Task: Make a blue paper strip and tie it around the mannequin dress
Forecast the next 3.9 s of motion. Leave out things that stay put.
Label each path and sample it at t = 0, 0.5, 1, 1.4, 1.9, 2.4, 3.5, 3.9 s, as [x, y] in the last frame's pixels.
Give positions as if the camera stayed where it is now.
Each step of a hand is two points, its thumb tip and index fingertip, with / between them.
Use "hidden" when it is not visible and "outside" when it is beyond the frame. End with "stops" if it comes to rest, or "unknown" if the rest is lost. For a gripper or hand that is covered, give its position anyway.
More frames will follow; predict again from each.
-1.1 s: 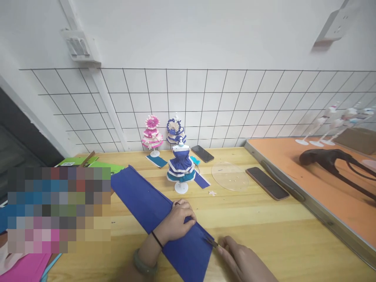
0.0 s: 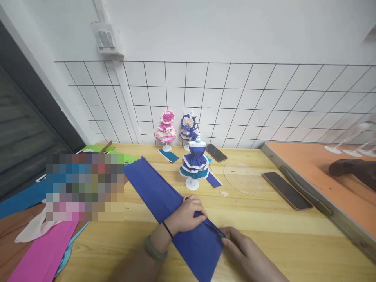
small thread snips: [218, 232] [217, 230] [218, 230] [218, 231] [218, 230] [216, 230] [213, 226] [213, 226]
left hand: [205, 218]/[207, 221] [207, 216]/[209, 220] [207, 215]/[209, 220] [207, 215]/[209, 220] [202, 211]/[209, 212] [198, 208]/[207, 206] stops
right hand: [222, 236]/[217, 240] [219, 233]/[215, 237] [219, 233]/[215, 237] [219, 233]/[215, 236] [219, 232]/[216, 237] [218, 232]/[214, 236] [215, 227]/[211, 231] [214, 227]/[211, 231]

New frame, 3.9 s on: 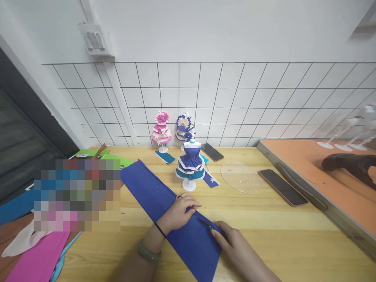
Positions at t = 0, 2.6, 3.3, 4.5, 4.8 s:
large blue paper sheet: [170, 212] [181, 238] [181, 235] [181, 236] [181, 239]
small thread snips: [210, 228] [252, 254] [252, 239] [256, 233] [252, 233]
left hand: [196, 209]/[203, 209] [216, 228]/[216, 229] [217, 225]/[219, 232] stops
right hand: [212, 228]/[208, 232] [254, 259]/[254, 263] [254, 244]/[250, 241] [262, 234]/[260, 241] [254, 235]/[254, 243]

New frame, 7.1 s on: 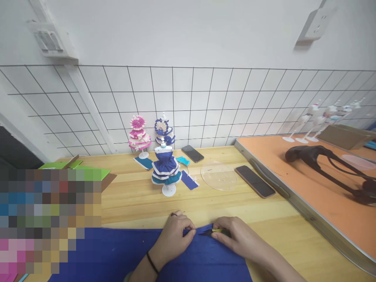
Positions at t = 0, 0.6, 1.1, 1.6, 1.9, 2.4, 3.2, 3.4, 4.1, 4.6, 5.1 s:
small thread snips: [212, 233] [210, 232] [210, 232] [206, 231] [207, 232] [208, 231] [204, 230] [207, 232] [201, 230] stops
left hand: [194, 231]/[196, 236] [193, 231]/[196, 234] [185, 232]/[194, 223] [185, 232]/[193, 222] [183, 230]/[190, 220] [183, 229]/[190, 220] stops
right hand: [215, 235]/[214, 235] [211, 233]/[211, 235] [212, 233]/[212, 237] [207, 232]/[206, 234] [209, 233]/[208, 234] [209, 232]/[209, 237] [206, 231]/[206, 232] [209, 232]/[209, 235] [201, 231]/[201, 232] stops

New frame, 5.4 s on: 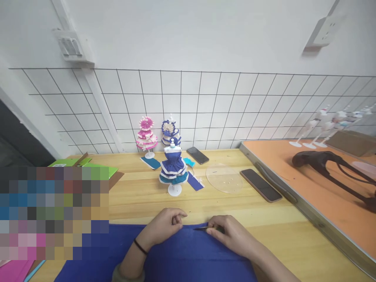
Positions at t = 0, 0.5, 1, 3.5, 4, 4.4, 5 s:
large blue paper sheet: [161, 253] [161, 254] [160, 255] [187, 250] [190, 249] [191, 251] [190, 254]
small thread snips: [207, 229] [200, 229] [197, 229] hidden [231, 238] [232, 235] [221, 232]
left hand: [182, 225]/[188, 218] [182, 226]/[188, 218] [182, 226]/[188, 218] [196, 235]/[197, 233] [199, 230]/[200, 233] [205, 227]/[206, 234] [204, 228]/[205, 233]
right hand: [208, 230]/[208, 233] [202, 230]/[201, 232] [198, 231]/[198, 233] unknown

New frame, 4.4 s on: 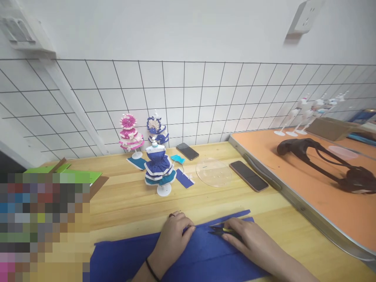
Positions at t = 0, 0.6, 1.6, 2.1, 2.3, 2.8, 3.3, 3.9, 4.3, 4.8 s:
large blue paper sheet: [181, 253] [181, 257] [180, 256] [179, 256] [180, 256] [179, 256] [179, 258] stops
small thread snips: [222, 231] [211, 229] [207, 228] [208, 228] [207, 229] [204, 229] [203, 228] [203, 228] [203, 229] [195, 230]
left hand: [195, 227]/[196, 233] [194, 227]/[196, 232] [192, 227]/[195, 233] [192, 228]/[194, 233] [192, 227]/[194, 233] [192, 227]/[194, 232] [190, 227]/[195, 229] [181, 229]/[189, 223] stops
right hand: [225, 234]/[223, 234] [213, 231]/[212, 230] [208, 230]/[208, 228] [208, 229]/[208, 231] [209, 231]/[208, 230] [203, 230]/[203, 229] [204, 229]/[204, 231] [204, 229]/[203, 231] [204, 230]/[203, 230] [195, 231]/[195, 231]

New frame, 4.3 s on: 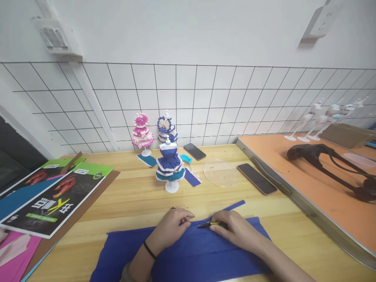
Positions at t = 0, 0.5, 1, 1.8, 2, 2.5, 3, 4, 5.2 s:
small thread snips: [211, 225] [203, 225] [202, 224] [203, 224] [203, 224] [203, 223] [203, 223] [216, 252] [216, 253]
left hand: [189, 224]/[196, 218] [188, 224]/[196, 217] [187, 223]/[195, 217] [186, 225]/[192, 216] [182, 225]/[188, 216] [177, 229]/[181, 222] [178, 228]/[179, 223] [144, 224]/[151, 227] [150, 223]/[148, 229]
right hand: [212, 226]/[210, 227] [203, 226]/[202, 226] [202, 226]/[202, 226] [203, 226]/[202, 227] [203, 225]/[202, 227] [204, 224]/[202, 226] [204, 223]/[203, 226] [215, 244]/[213, 245] [189, 220]/[192, 224]

